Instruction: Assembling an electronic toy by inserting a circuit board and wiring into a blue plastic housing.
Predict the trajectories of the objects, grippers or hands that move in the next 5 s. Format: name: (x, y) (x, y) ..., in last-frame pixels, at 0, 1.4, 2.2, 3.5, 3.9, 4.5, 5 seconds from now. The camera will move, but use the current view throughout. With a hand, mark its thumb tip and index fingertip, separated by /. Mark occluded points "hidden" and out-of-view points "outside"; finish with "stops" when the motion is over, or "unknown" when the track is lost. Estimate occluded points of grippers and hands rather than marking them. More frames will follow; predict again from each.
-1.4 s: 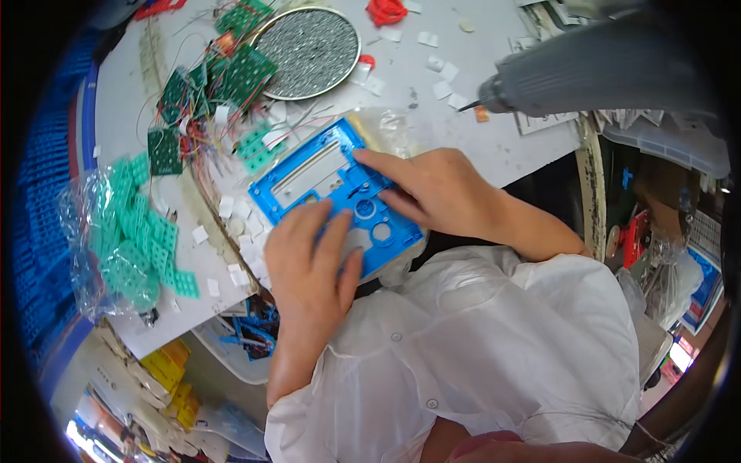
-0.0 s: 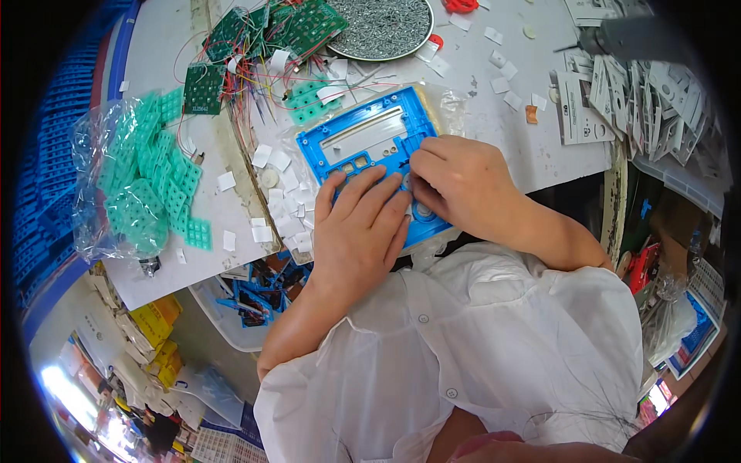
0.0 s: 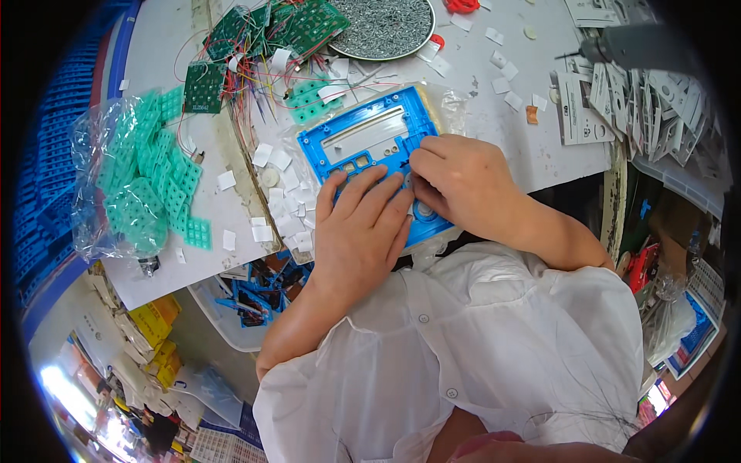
gray electric screwdriver: (643, 46) outside (642, 57) (632, 216) (579, 181) (563, 203) (615, 184)
left hand: (402, 219)/(407, 193) (384, 24)/(379, 12) (384, 26)/(374, 25) (432, 244)/(413, 192) (409, 243)/(411, 193) (409, 240)/(409, 201) (390, 228)/(397, 192)

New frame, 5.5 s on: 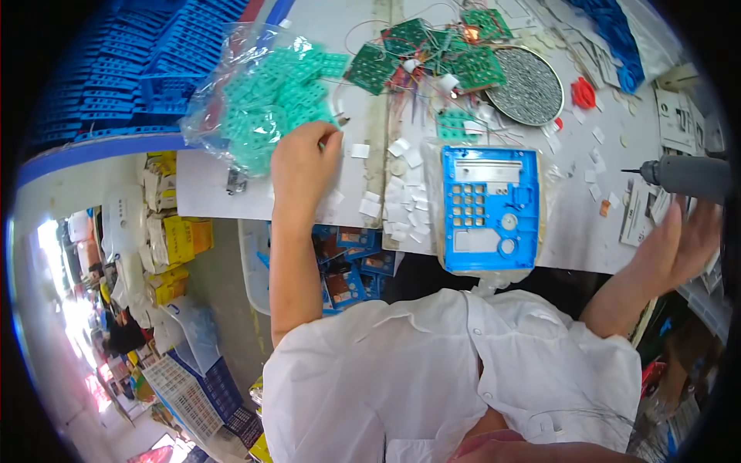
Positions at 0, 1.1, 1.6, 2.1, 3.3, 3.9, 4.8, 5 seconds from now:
green rubber keypad: hidden (415, 171) (474, 216) (468, 207) stops
green and brown circuit board with wires: (370, 68) (370, 68) (370, 68) (370, 68) (373, 71) (446, 113) (394, 131) (382, 137)
left hand: (331, 137)/(329, 134) (387, 159)/(389, 139) (418, 217)/(427, 205) (440, 241)/(453, 229) (365, 58)/(356, 49) (433, 148)/(449, 140) (361, 152)/(382, 127) (351, 155)/(372, 128)
right hand: (686, 201)/(720, 185) (477, 203)/(469, 154) (480, 208)/(476, 194) (472, 198)/(467, 185) (462, 281)/(451, 214) (461, 123)/(436, 128) (474, 122)/(471, 91) (447, 143)/(438, 124)

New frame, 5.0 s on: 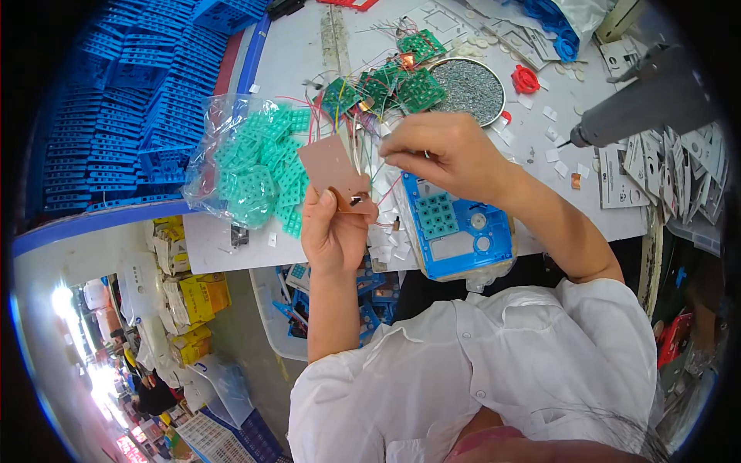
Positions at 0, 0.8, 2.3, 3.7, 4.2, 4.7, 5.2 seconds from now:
gray electric screwdriver: (643, 106) (643, 106) (643, 106) (643, 106) (643, 106) (604, 77) (588, 180)
green and brown circuit board with wires: (336, 175) (362, 191) (449, 214) hidden (441, 214) stops
left hand: (319, 194)/(331, 168) (349, 204)/(363, 175) (446, 308)/(427, 247) (435, 223)/(437, 201) (469, 94)/(468, 89) (456, 139)/(460, 136) (467, 218)/(465, 214)
right hand: (395, 166)/(383, 152) (400, 179)/(395, 191) (455, 205)/(455, 197) (458, 265)/(446, 218) (469, 263)/(455, 215) (601, 81)/(558, 59) (541, 239)/(515, 178)

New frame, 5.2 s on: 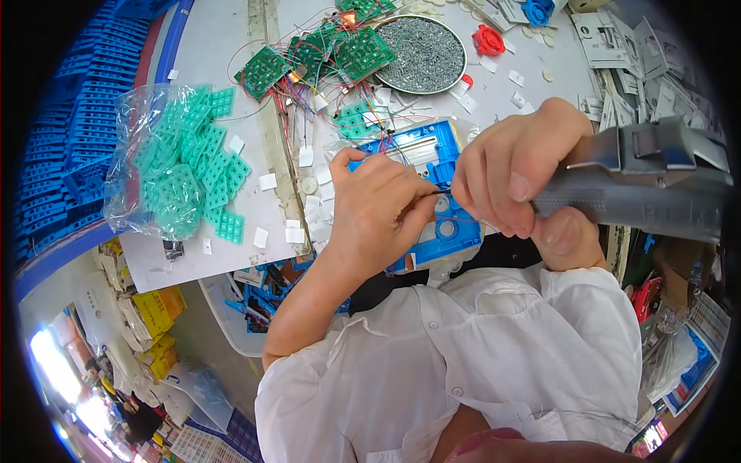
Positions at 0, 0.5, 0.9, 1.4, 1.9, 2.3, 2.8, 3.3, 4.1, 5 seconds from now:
gray electric screwdriver: (625, 194) (652, 161) (643, 157) (587, 161) (561, 208) (543, 237) (563, 251) (572, 240) (542, 192) (470, 173)
left hand: (428, 202)/(426, 198) (410, 62)/(409, 57) (416, 35)/(403, 32) (390, 215)/(392, 207) (383, 256)/(380, 255) (385, 255)/(383, 255) (399, 245)/(395, 239) (409, 236)/(405, 233) (403, 227)/(394, 228) (395, 237)/(375, 227)
right hand: (561, 272)/(519, 175) (602, 191)/(572, 125) (591, 194)/(561, 127) (475, 204)/(456, 157) (455, 270)/(437, 207) (412, 275)/(419, 243) (455, 310)/(451, 266) (516, 313)/(488, 257) (413, 222)/(430, 193) (379, 242)/(379, 189)

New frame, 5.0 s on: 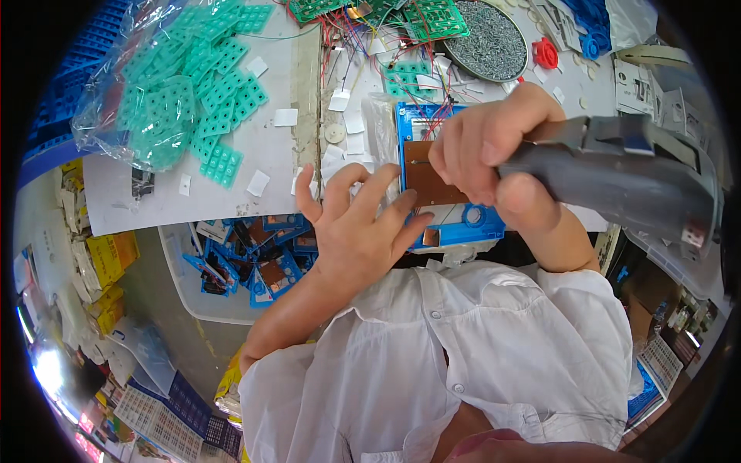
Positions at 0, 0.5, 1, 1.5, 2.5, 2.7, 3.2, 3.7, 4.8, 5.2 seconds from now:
gray electric screwdriver: (602, 176) (580, 173) (617, 119) stops
left hand: (421, 213)/(403, 196) (415, 207)/(408, 198) (424, 238)/(428, 236) (414, 242)/(416, 248) (438, 244)/(438, 238) (446, 243)/(443, 236) (450, 231)/(445, 232) (425, 231)/(431, 223) (409, 241)/(416, 235) (413, 242)/(418, 239)
right hand: (522, 216)/(503, 156) (420, 202)/(443, 170) (624, 220)/(653, 200) (450, 238)/(452, 230) (467, 241)/(465, 234) (467, 236)/(465, 229) (468, 234)/(468, 231) (466, 242)/(470, 234) (444, 225)/(460, 219) (438, 228)/(452, 219)

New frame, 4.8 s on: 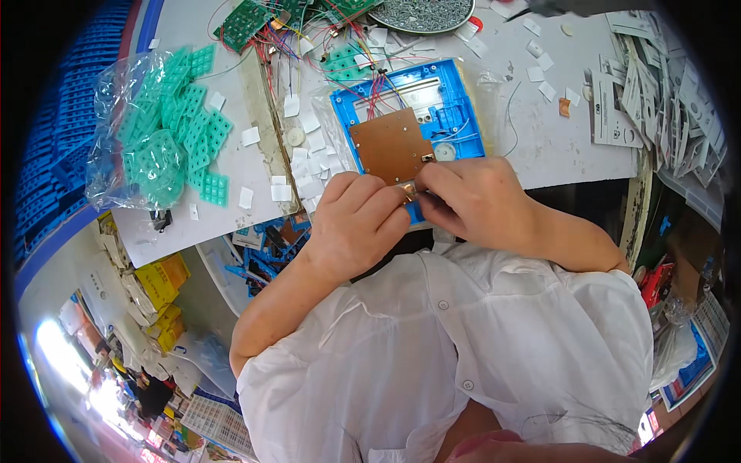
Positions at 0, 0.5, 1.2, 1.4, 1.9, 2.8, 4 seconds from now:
left hand: (393, 222)/(394, 216) (396, 223)/(396, 219) (395, 222)/(392, 221) (391, 223)/(393, 218) (387, 221)/(394, 207) (385, 211)/(389, 193) (364, 206)/(370, 217)
right hand: (423, 200)/(437, 190) (421, 203)/(432, 192) (419, 191)/(430, 186) (420, 194)/(428, 186) (421, 208)/(426, 200) (446, 221)/(414, 186) (427, 221)/(402, 191)

